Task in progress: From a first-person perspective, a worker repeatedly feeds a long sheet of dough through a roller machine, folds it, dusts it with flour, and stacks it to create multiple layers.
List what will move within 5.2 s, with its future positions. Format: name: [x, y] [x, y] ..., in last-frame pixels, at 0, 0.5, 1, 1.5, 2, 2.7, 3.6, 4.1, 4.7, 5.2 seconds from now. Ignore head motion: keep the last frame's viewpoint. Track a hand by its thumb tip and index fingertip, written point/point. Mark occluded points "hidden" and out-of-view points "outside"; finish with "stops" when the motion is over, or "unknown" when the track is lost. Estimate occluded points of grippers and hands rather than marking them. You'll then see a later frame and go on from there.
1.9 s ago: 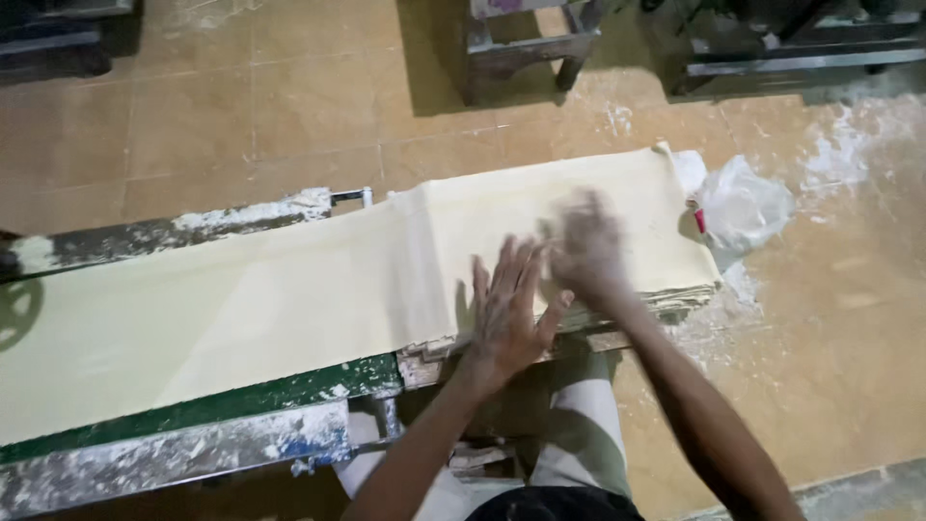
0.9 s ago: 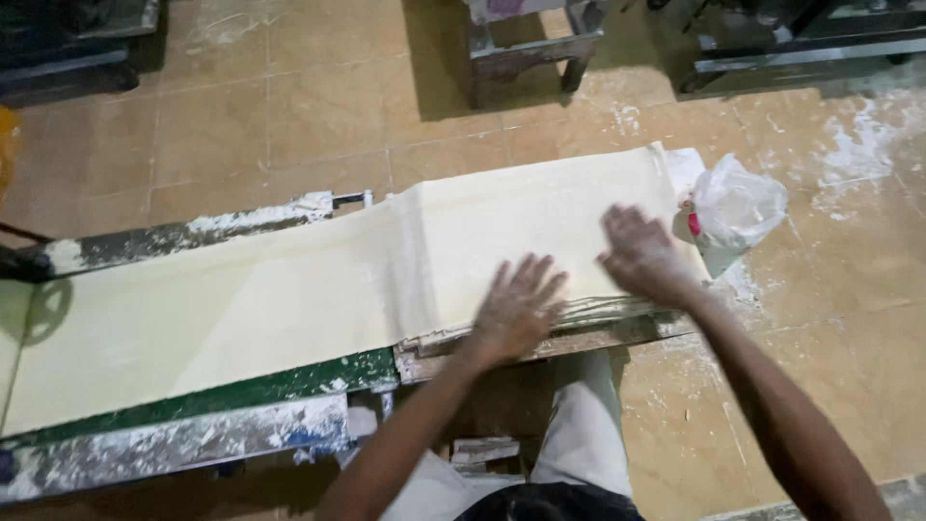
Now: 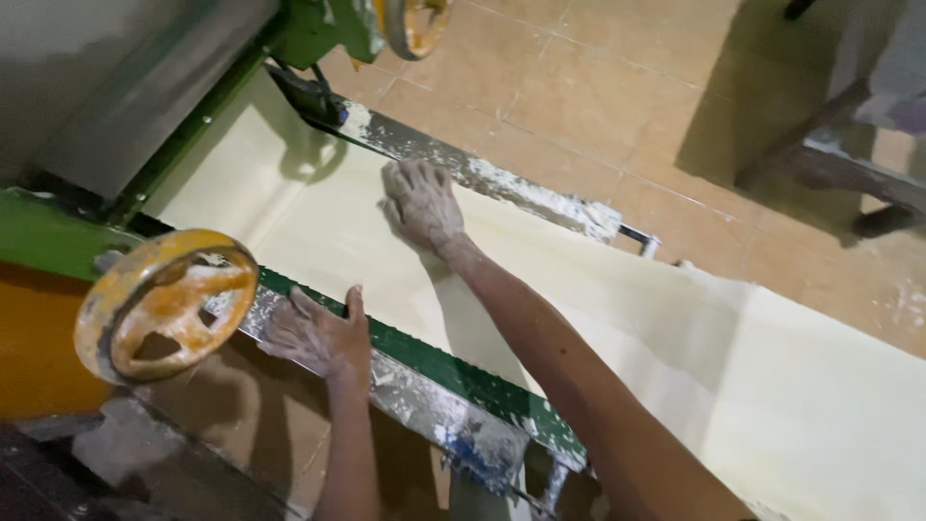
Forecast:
long pale dough sheet: [506, 282] [477, 306] [550, 293] [574, 279] [596, 305] [591, 313] [583, 321] [564, 300] [553, 303] [553, 303]
left hand: [363, 290]/[296, 289] [345, 276]/[330, 279] [698, 423]/[721, 411] outside outside outside [805, 485]/[790, 472] [676, 286]/[667, 269] [834, 464]/[830, 392] outside/[912, 506]
right hand: [380, 214]/[386, 175] [409, 169]/[415, 164] [710, 188]/[697, 166] outside outside outside outside outside outside [910, 513]/outside

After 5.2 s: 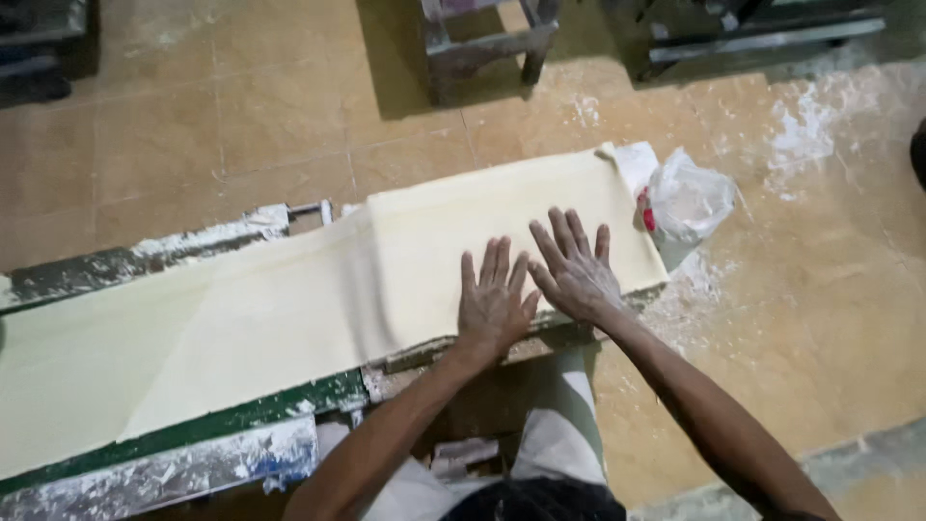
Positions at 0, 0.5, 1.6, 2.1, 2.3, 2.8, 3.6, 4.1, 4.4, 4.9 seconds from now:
long pale dough sheet: [347, 294] [347, 294] [347, 294] [347, 294] [347, 294] [347, 294] [347, 294] [290, 338] [285, 329] [296, 282]
left hand: [546, 305]/[530, 266] [560, 330]/[560, 291] [453, 311]/[438, 269] [446, 232]/[428, 205] [467, 283]/[446, 243] [427, 232]/[406, 204] [198, 393]/[143, 403] [122, 424]/[108, 438] [110, 411]/[90, 432] [419, 311]/[427, 277]
right hand: [528, 271]/[535, 234] [690, 198]/[683, 197] [487, 224]/[499, 200] [552, 210]/[570, 186] [549, 246]/[570, 209] [537, 204]/[558, 178] [218, 346]/[204, 307] [60, 328]/[73, 313] [62, 314]/[82, 304] [357, 167]/[334, 147]

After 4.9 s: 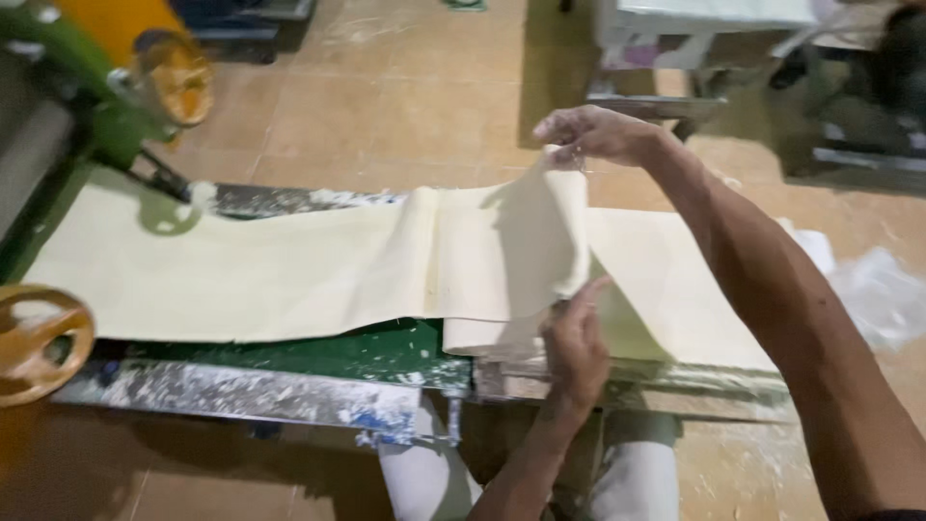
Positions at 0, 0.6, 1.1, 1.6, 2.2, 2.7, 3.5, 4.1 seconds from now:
long pale dough sheet: [434, 260] [440, 279] [451, 282] [444, 282] stops
left hand: [588, 317]/[607, 287] [850, 395]/[836, 364] [888, 461]/[833, 417] [657, 329]/[684, 298] [613, 313]/[598, 266] [678, 399]/[662, 360] [617, 303]/[613, 252] [575, 297]/[566, 257]
right hand: [553, 169]/[536, 146] [734, 223]/[727, 204] [765, 233]/[753, 219] [733, 254]/[754, 226] [721, 344]/[739, 296] [837, 321]/[845, 315] [595, 262]/[608, 234] [724, 266]/[755, 241]

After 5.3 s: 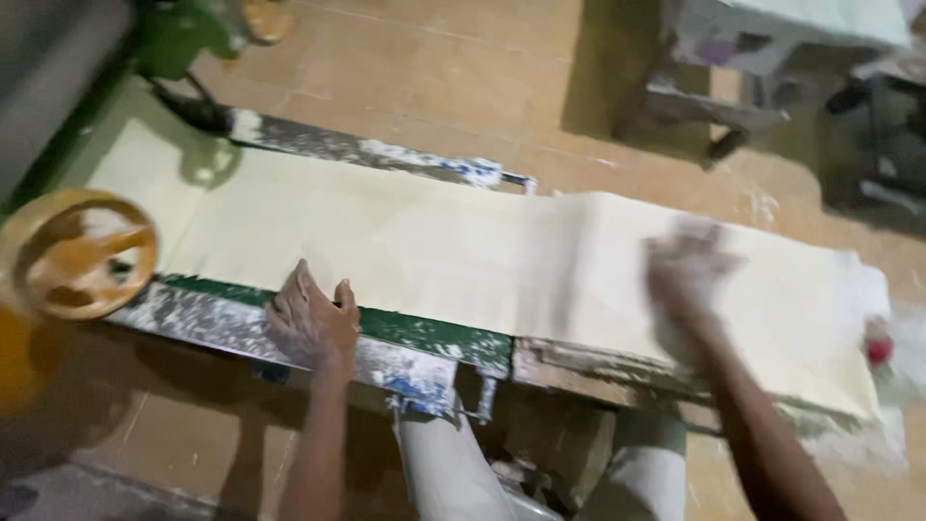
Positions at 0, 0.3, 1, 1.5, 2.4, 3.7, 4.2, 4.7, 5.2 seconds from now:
long pale dough sheet: [470, 258] [470, 258] [448, 275] [430, 251] [460, 251] [482, 271] [473, 276] [459, 259] [456, 271]
left hand: [347, 291]/[303, 273] [320, 296]/[282, 300] [299, 282]/[262, 297] [383, 255]/[356, 253] [888, 461]/[884, 442] outside/[911, 484] [800, 446]/[814, 427] [575, 212]/[567, 183] [663, 234]/[643, 211]
right hand: [653, 262]/[682, 244] [336, 246]/[336, 208] [317, 169]/[324, 163] [406, 119]/[405, 117] [837, 203]/[795, 203] [867, 269]/[859, 266] [825, 273]/[858, 254] [842, 269]/[855, 255] [810, 263]/[809, 269]

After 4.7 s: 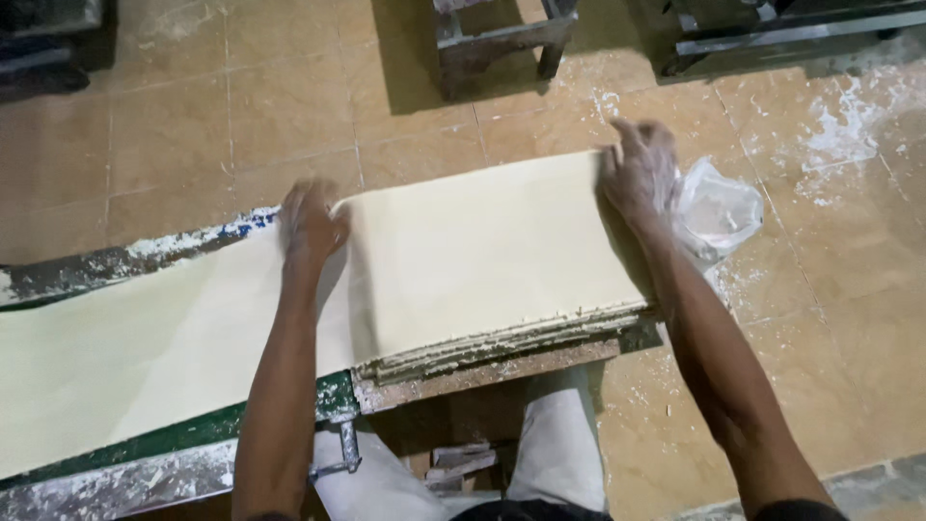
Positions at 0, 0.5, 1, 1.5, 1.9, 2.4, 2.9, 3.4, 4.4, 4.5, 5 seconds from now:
long pale dough sheet: [340, 289] [342, 302] [345, 292] [345, 292] [345, 292] [345, 292] [345, 292] [345, 292] [308, 287] stops
left hand: [362, 220]/[343, 195] [424, 213]/[408, 194] [496, 350]/[485, 305] [469, 391]/[462, 356] [406, 347]/[393, 299] [417, 283]/[399, 245] [326, 343]/[307, 313] [135, 430]/[61, 470] [301, 350]/[285, 333] [393, 334]/[393, 315] [622, 329]/[625, 317]
right hand: [602, 164]/[607, 146] [570, 174]/[582, 174] [664, 238]/[661, 216] [715, 231]/[712, 222] [551, 238]/[573, 211] [557, 235]/[585, 201] [436, 256]/[461, 213] [88, 356]/[73, 324] [256, 191]/[251, 186] [336, 172]/[332, 166] [514, 163]/[517, 158]

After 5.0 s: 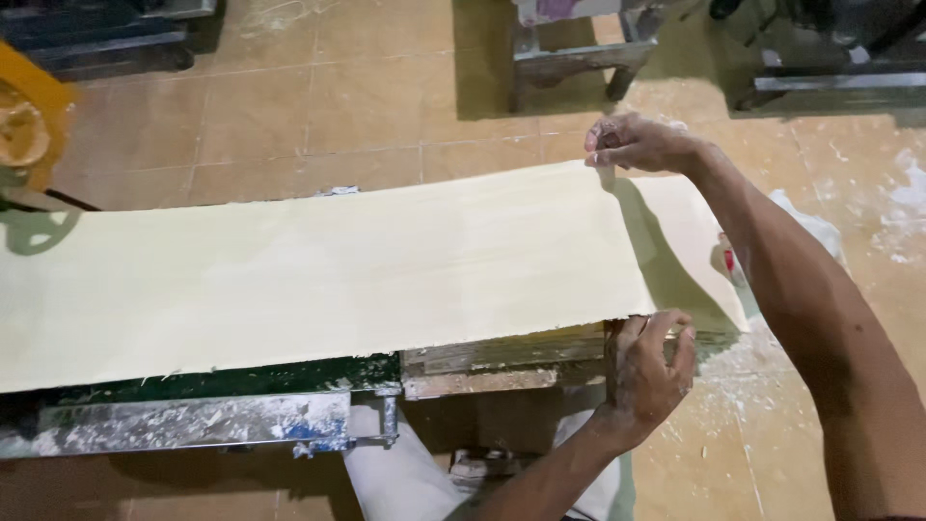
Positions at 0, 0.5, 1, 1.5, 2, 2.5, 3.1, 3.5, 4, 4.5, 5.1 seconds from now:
long pale dough sheet: [369, 272] [388, 273] [398, 273] [408, 275] [387, 285] stops
left hand: [687, 341]/[690, 330] [759, 380]/[742, 358] [779, 394]/[752, 373] [772, 399]/[750, 370] [580, 306]/[540, 262] [603, 354]/[606, 313] [437, 278]/[428, 242] [456, 300]/[450, 255] [512, 388]/[496, 309] [491, 340]/[468, 294] [460, 411]/[467, 404]
right hand: [590, 170]/[594, 166] [638, 177]/[637, 167] [678, 179]/[676, 168] [612, 214]/[615, 184] [659, 284]/[676, 251] [739, 268]/[766, 245] [577, 238]/[623, 215] [639, 213]/[674, 197] [626, 220]/[651, 189] [630, 237]/[661, 206] [782, 325]/[772, 329]

